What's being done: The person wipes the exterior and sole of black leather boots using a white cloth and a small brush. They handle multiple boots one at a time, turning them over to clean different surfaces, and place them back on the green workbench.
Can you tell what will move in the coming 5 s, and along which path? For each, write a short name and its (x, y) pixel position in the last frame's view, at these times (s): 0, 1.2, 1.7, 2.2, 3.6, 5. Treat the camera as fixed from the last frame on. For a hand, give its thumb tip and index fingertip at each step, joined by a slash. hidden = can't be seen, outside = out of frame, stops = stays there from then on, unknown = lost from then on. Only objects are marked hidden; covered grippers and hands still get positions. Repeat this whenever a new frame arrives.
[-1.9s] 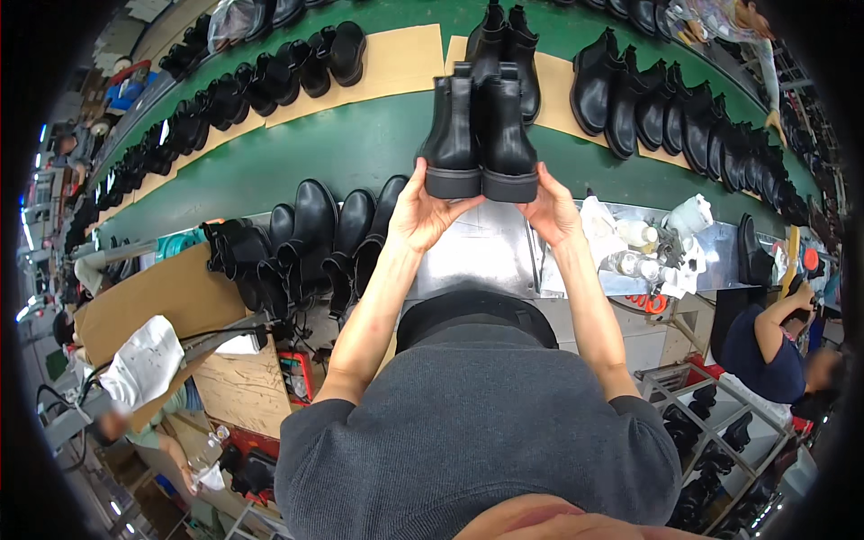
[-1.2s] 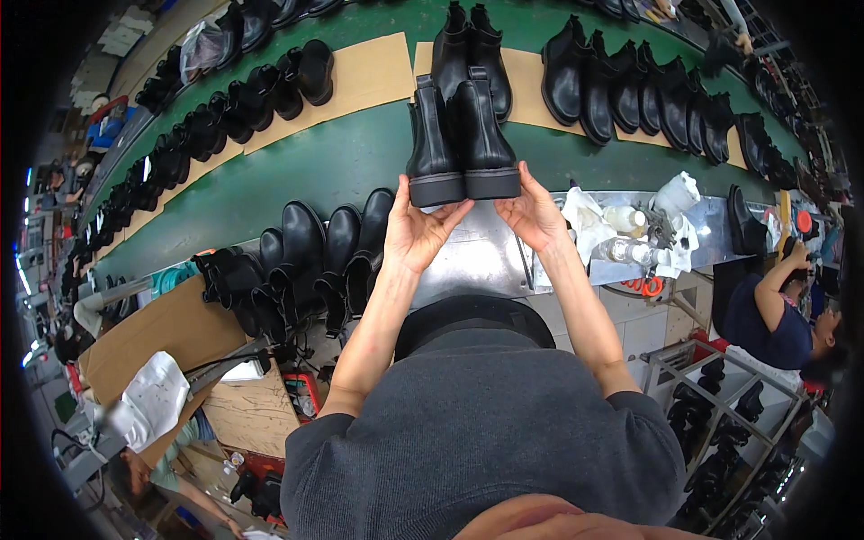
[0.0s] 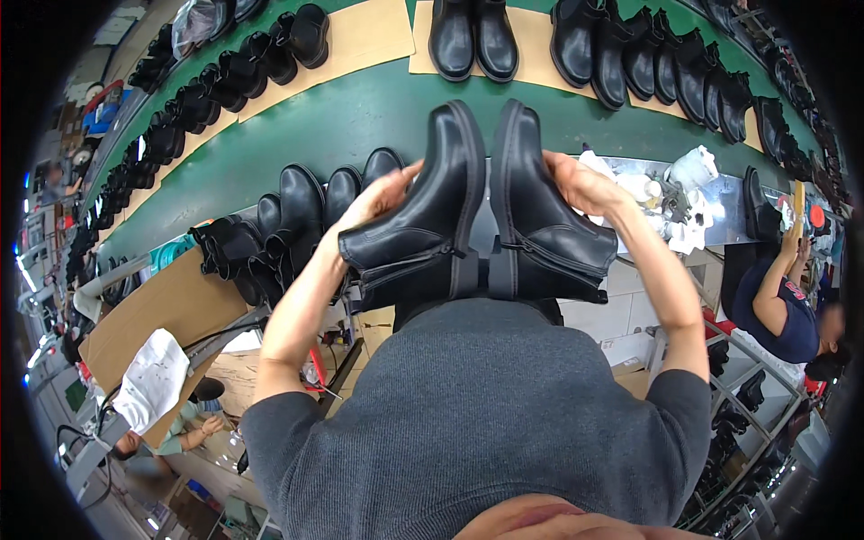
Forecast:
black leather ankle boot: (425, 216) (421, 232) (428, 208) (409, 188) (447, 233) (447, 233)
black leather ankle boot: (543, 216) (520, 211) (533, 196) (531, 183) (506, 204) (508, 205)
left hand: (407, 168)/(436, 165) (456, 169)/(424, 144) (392, 160)/(461, 145) (353, 140)/(414, 139) (493, 121)/(500, 119) (491, 126)/(480, 117)
right hand: (561, 155)/(514, 154) (509, 142)/(482, 165) (573, 121)/(481, 150) (566, 107)/(493, 122) (522, 205)/(538, 160) (517, 212)/(533, 162)

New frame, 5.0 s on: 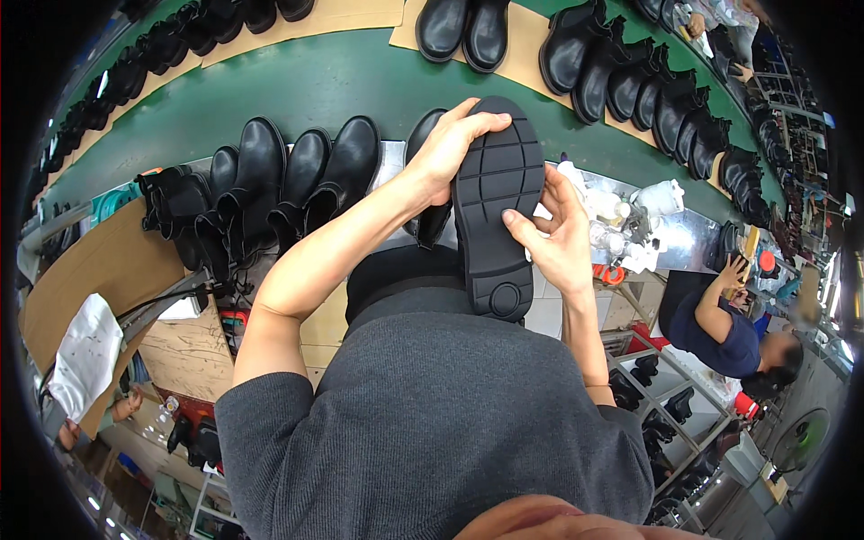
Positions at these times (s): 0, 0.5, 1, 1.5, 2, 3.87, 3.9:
black leather ankle boot: (497, 202) (493, 204) (488, 206) (487, 207) (486, 208) (477, 200) (475, 204)
left hand: (504, 121)/(482, 107) (501, 120)/(480, 109) (482, 117)/(488, 122) (487, 116)/(495, 122) (484, 118)/(490, 125) (491, 107)/(496, 102) (491, 108)/(498, 103)
right hand: (509, 212)/(532, 166) (504, 218)/(535, 167) (496, 208)/(522, 166) (492, 208)/(520, 169) (497, 214)/(521, 177) (512, 218)/(524, 200) (511, 226)/(524, 208)

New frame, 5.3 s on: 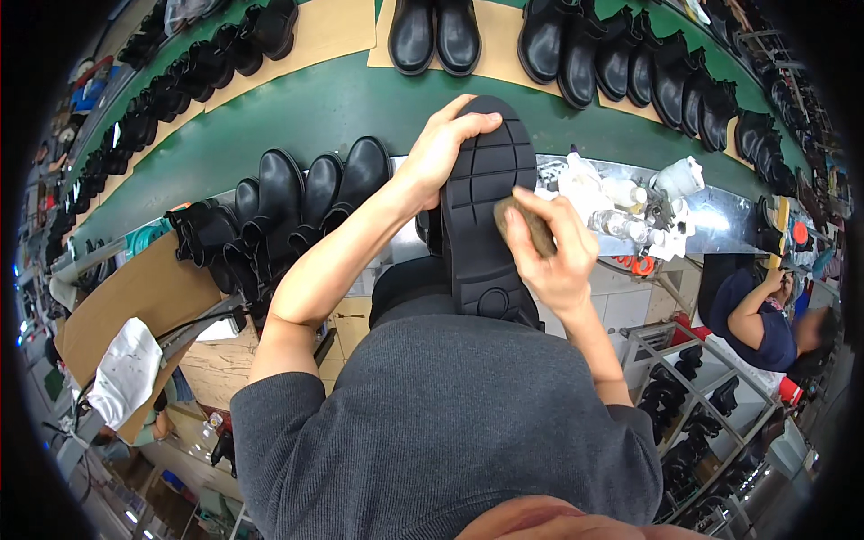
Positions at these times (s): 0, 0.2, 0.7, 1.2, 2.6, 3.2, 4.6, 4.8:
black leather ankle boot: (486, 209) (486, 211) (487, 216) (489, 213) (491, 214) (492, 211) (490, 212) (517, 211)
small brown brush block: (524, 224) (525, 245) (525, 236) (522, 212) (530, 215) (584, 171) (534, 199) (534, 199)
left hand: (494, 123)/(481, 106) (494, 121)/(480, 106) (499, 127)/(493, 108) (500, 124)/(485, 108) (506, 126)/(491, 109) (506, 126)/(503, 111) (466, 127)/(509, 154) (480, 139)/(524, 158)
right hand: (513, 212)/(523, 193) (513, 230)/(526, 212) (514, 225)/(528, 209) (511, 203)/(525, 185) (523, 203)/(532, 183) (564, 162)/(581, 149) (660, 248)/(671, 243) (645, 221)/(647, 216)

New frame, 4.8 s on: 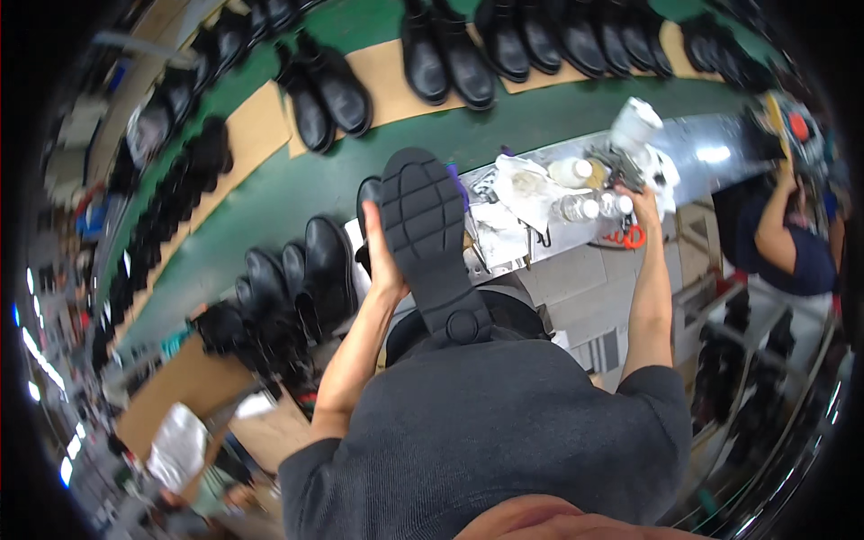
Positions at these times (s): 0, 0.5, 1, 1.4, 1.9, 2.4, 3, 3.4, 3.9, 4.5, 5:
black leather ankle boot: (367, 216) (367, 216) (367, 216) (367, 216) (367, 216) (367, 216) (367, 216) (367, 216) (383, 235) (189, 228) (217, 132)
black leather ankle boot: (432, 246) (440, 209) (453, 203) (454, 205) (454, 205) (424, 223) (432, 239) (469, 218) (509, 124) (311, 176) (242, 117)
spray gun with white cup: (629, 143) (677, 147) (610, 169) (588, 163) (562, 158) (665, 134) (619, 135) stops
left hand: (362, 201)/(427, 190) (404, 171)/(431, 155) (417, 163)/(443, 147) (405, 162)/(438, 144) (411, 160)/(444, 141) (406, 192)/(424, 174) (434, 199)/(442, 174) (447, 167)/(459, 145) (397, 282)/(373, 273) (196, 275)/(193, 265) (214, 155)/(204, 147)
right hand: (619, 186)/(622, 179) (646, 195)/(640, 178) (587, 246)/(581, 211) (575, 247)/(570, 206) (559, 232)/(558, 194) (641, 190)/(640, 175) (608, 173)/(617, 165) (597, 203)/(573, 174) (524, 178)/(515, 175) (338, 180)/(329, 134) (233, 127)/(242, 95)

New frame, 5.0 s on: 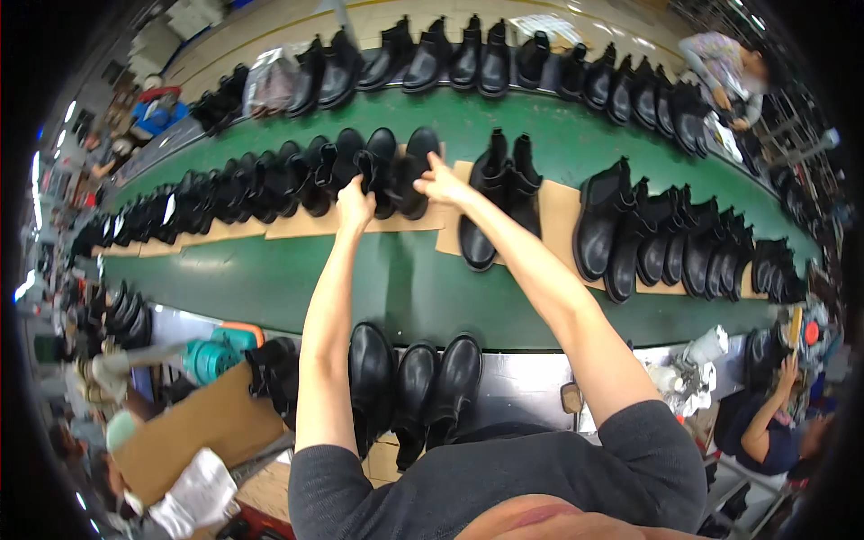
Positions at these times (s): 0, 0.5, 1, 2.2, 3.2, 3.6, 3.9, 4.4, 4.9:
black leather ankle boot: (379, 169) (362, 183) stops
black leather ankle boot: (414, 173) (395, 185) stops
black leather ankle boot: (482, 196) (482, 196) (482, 196) (482, 196) (482, 196) (482, 196) (467, 196) (562, 312) (537, 362)
black leather ankle boot: (522, 189) (522, 189) (522, 189) (522, 189) (522, 189) (522, 189) (502, 200) (515, 337) (498, 372)
tan cardboard sheet: (558, 223) (547, 231) (547, 215) (533, 205) stops
tan cardboard sheet: (659, 288) (659, 288) (659, 288) (659, 285) (649, 265) (652, 259) (652, 266) stops
left hand: (369, 195)/(360, 176) (438, 263)/(429, 247) (437, 250)/(429, 247) (432, 255)/(414, 243) (426, 237)/(411, 227) (434, 189)/(429, 185) (481, 161)/(480, 161) (557, 371)/(554, 364) (469, 353)/(473, 361)
right hand: (412, 184)/(432, 154) (604, 294)/(602, 293) (601, 265)/(603, 260) (665, 282)/(668, 279) (657, 261)/(660, 262) (656, 262)/(661, 261) (603, 292)/(603, 275) (589, 317)/(576, 311) (563, 353)/(544, 354)

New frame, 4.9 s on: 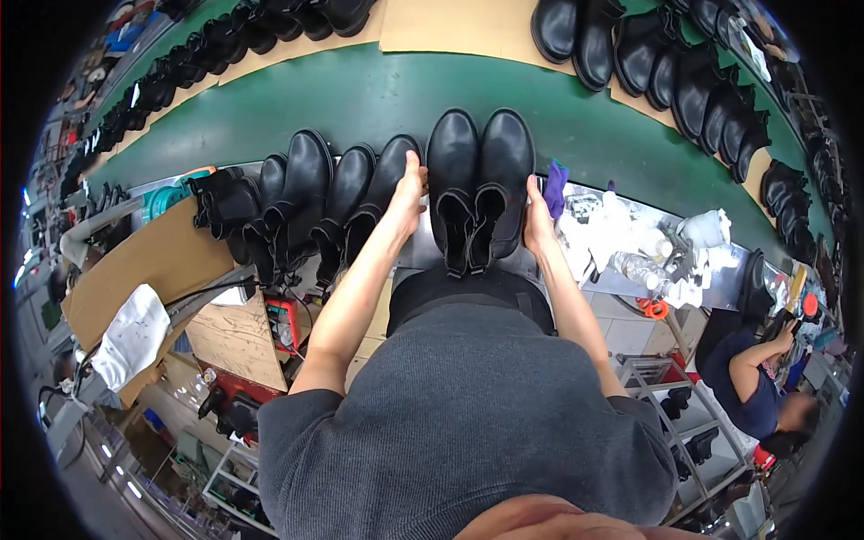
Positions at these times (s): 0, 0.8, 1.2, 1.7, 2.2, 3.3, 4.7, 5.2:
black leather ankle boot: (502, 186) (507, 170) (511, 159) (504, 151) (561, 167) (532, 87) (490, 194) (490, 194)
black leather ankle boot: (452, 186) (510, 193) (451, 131) (435, 114) (430, 165) (465, 78) (450, 87) (453, 78)
left hand: (411, 152)/(424, 171) (408, 135)/(468, 156) (410, 142)/(461, 151) (420, 137)/(480, 136) (459, 156)/(482, 142) (415, 99)/(457, 97) (398, 108)/(443, 115) (402, 105)/(443, 113)
right hand: (532, 176)/(512, 179) (565, 182)/(522, 173) (593, 160)/(549, 148) (547, 157)/(560, 134) (574, 162)/(537, 161) (572, 100)/(541, 100) (617, 220)/(633, 207) (622, 238)/(636, 224)

